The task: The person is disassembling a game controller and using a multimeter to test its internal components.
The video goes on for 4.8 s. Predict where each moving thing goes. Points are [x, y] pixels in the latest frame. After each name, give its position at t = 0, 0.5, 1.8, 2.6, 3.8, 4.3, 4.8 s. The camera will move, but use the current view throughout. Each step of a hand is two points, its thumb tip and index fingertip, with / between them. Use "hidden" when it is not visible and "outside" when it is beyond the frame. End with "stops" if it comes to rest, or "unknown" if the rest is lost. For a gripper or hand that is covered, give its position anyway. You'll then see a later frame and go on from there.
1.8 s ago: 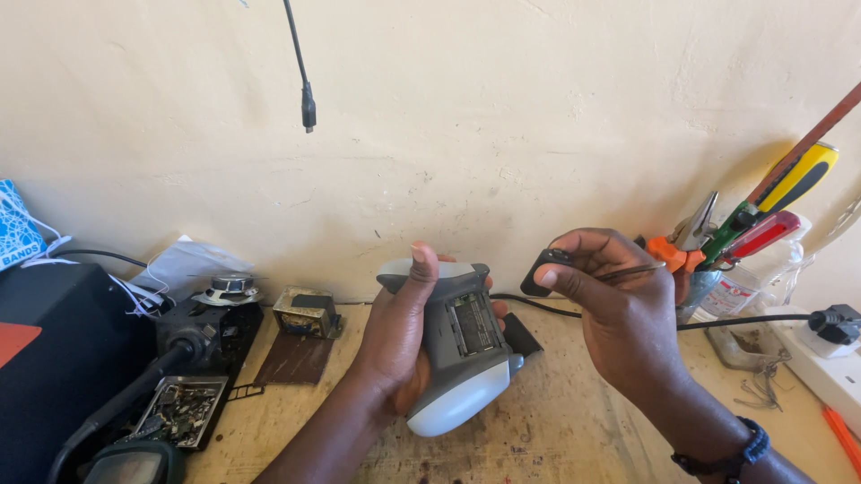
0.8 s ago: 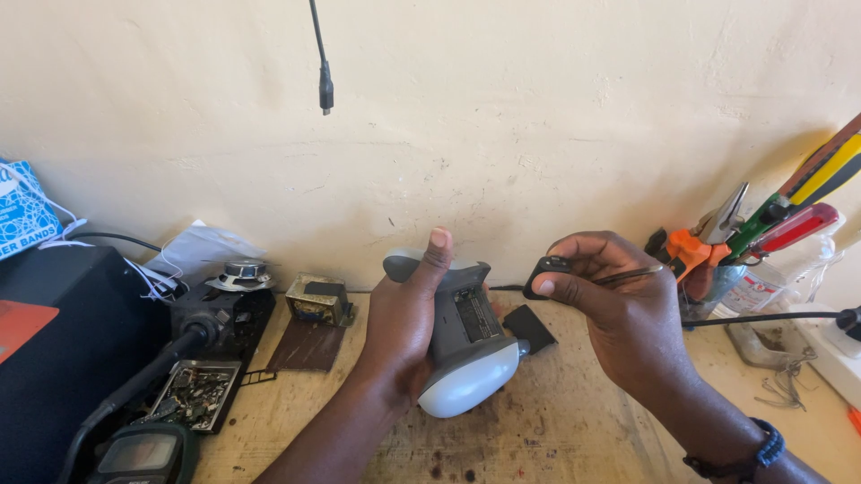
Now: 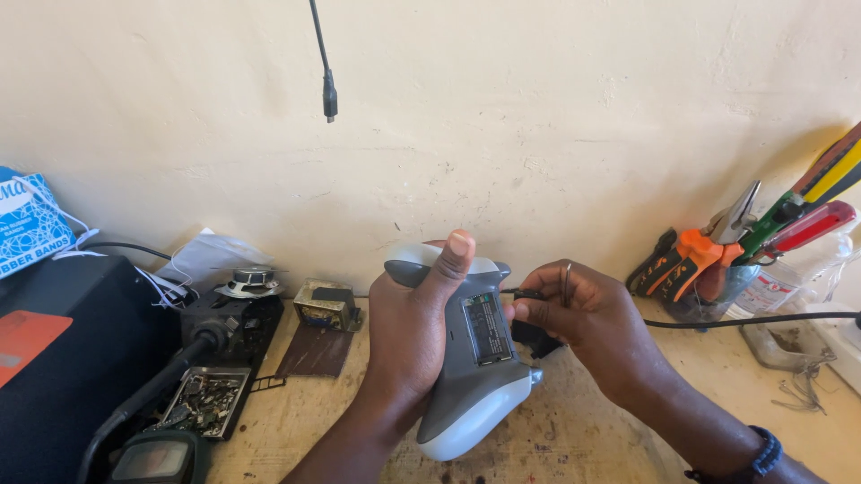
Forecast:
grey game controller: [471, 350] [472, 347] [450, 351] [402, 335] [601, 385] [461, 377] [493, 430]
black battery pack: [529, 297] hidden hidden [537, 364] stops
metal tweezers: [565, 280] hidden [552, 302] [522, 313] [548, 344] stops
green digital multimeter: [155, 458] [155, 458] [155, 458] [155, 458] [282, 466] outside [776, 346]
black battery cover: [538, 339] [533, 342] [600, 375] stops
left hand: [465, 234]/[483, 262] [465, 239]/[475, 259] [452, 294]/[491, 276] [442, 240]/[390, 294] [619, 279]/[603, 289] [467, 288]/[454, 296] [483, 283]/[469, 287]
right hand: [510, 307]/[518, 296] [500, 308]/[497, 291] [555, 310]/[550, 299] [505, 322]/[507, 310] [380, 423]/[293, 363] [296, 449]/[198, 419] [801, 310]/[693, 247]

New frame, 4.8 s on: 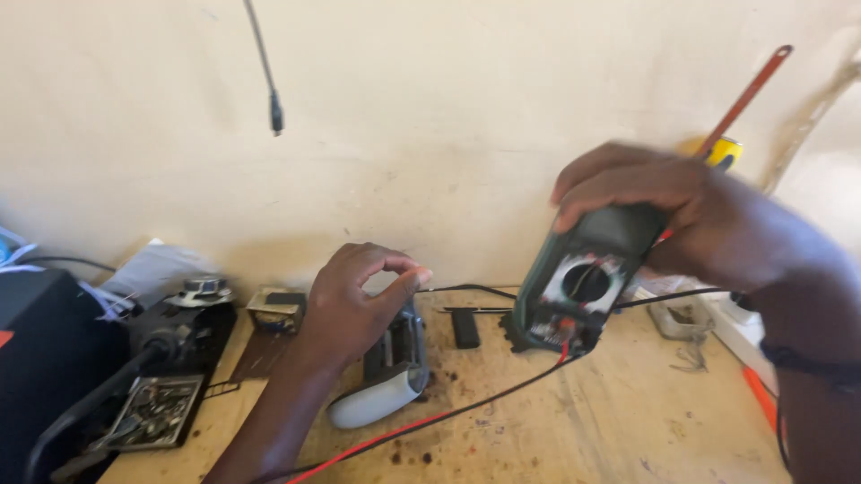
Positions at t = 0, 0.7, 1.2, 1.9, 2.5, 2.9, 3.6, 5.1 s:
black battery pack: [464, 328] [464, 328] [485, 329] [513, 331] stops
metal tweezers: [474, 311] [507, 309] [495, 315] [481, 322] [506, 312] [535, 301] stops
green digital multimeter: [584, 280] [443, 277] [447, 279] [441, 295] [466, 312] [467, 301] [457, 323] [457, 323]
red test probe with lead: [390, 437] [390, 437] [390, 437] [390, 437] [390, 437] [427, 377] [500, 256] [261, 241]
black test probe with lead: [444, 418] [444, 418] [444, 418] [444, 418] [444, 418] [416, 330] [382, 220] [332, 349]
left hand: [424, 274]/[415, 279] [435, 251]/[445, 282] [450, 258]/[447, 286] [479, 278]/[434, 273] [482, 301]/[448, 292] [476, 301]/[462, 302] [408, 263]/[411, 261] [245, 201]/[271, 209]
right hand: [645, 270]/[565, 229] [471, 335]/[462, 298] [479, 328]/[468, 309] [516, 360]/[494, 328] [489, 347]/[494, 364] unknown

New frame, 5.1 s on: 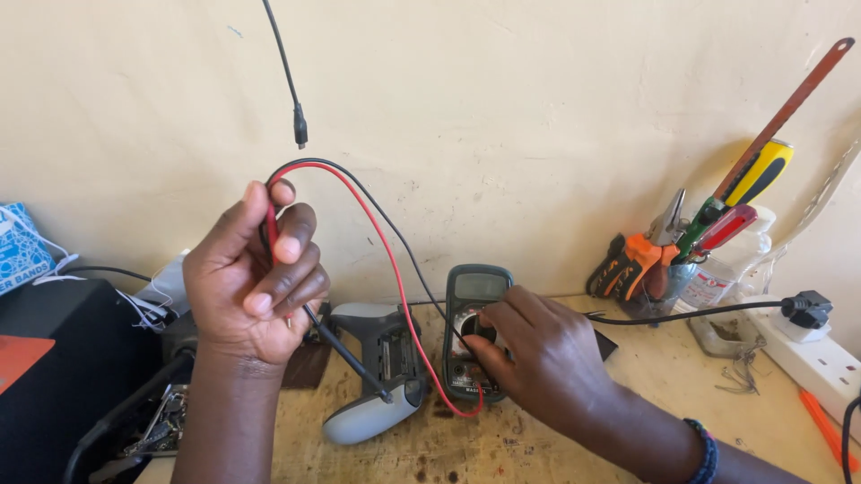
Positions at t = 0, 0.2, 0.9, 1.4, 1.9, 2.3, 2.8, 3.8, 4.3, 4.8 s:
black battery pack: [536, 336] [536, 336] [536, 336] [536, 336] [536, 336] [536, 336] [536, 336] [545, 350] [536, 354] [533, 361]
red test probe with lead: [273, 235] [272, 233] [330, 273] [485, 276] [518, 348] [524, 357] [583, 261] [562, 307] [571, 316] [571, 319]
black test probe with lead: [344, 352] [342, 351] [371, 384] [454, 402] [463, 386] [462, 367] [504, 274] [540, 378] [509, 333] [504, 313]
left hand: [257, 192]/[284, 202] [260, 192]/[285, 202] [340, 214]/[356, 216] [462, 257]/[498, 228] [381, 220]/[410, 203] [389, 225]/[423, 210] [529, 290]/[505, 266] [554, 411]/[542, 417] [522, 356]/[523, 348] [522, 335]/[527, 327]
right hand: [467, 333]/[485, 325] [473, 330]/[482, 329] [498, 301]/[500, 303] [494, 348]/[499, 357] [464, 413]/[504, 437] [470, 410]/[475, 383] [509, 316]/[512, 330] [548, 360]/[554, 333] [531, 379]/[542, 348] [528, 387]/[541, 354]

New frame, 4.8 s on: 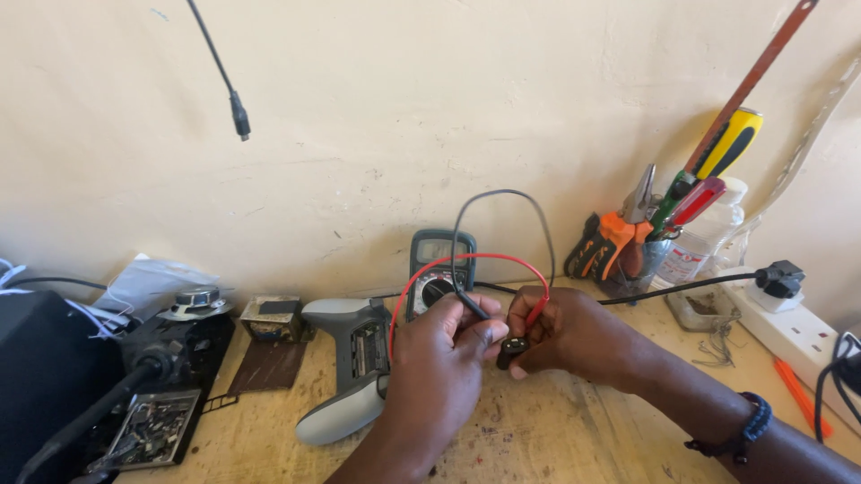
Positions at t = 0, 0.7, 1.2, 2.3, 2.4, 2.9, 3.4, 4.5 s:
red test probe with lead: [535, 312] [531, 316] [531, 316] [529, 290] stops
right hand: [508, 377]/[519, 343] [505, 382]/[518, 345] [506, 382]/[516, 345] [519, 315]/[514, 315] stops

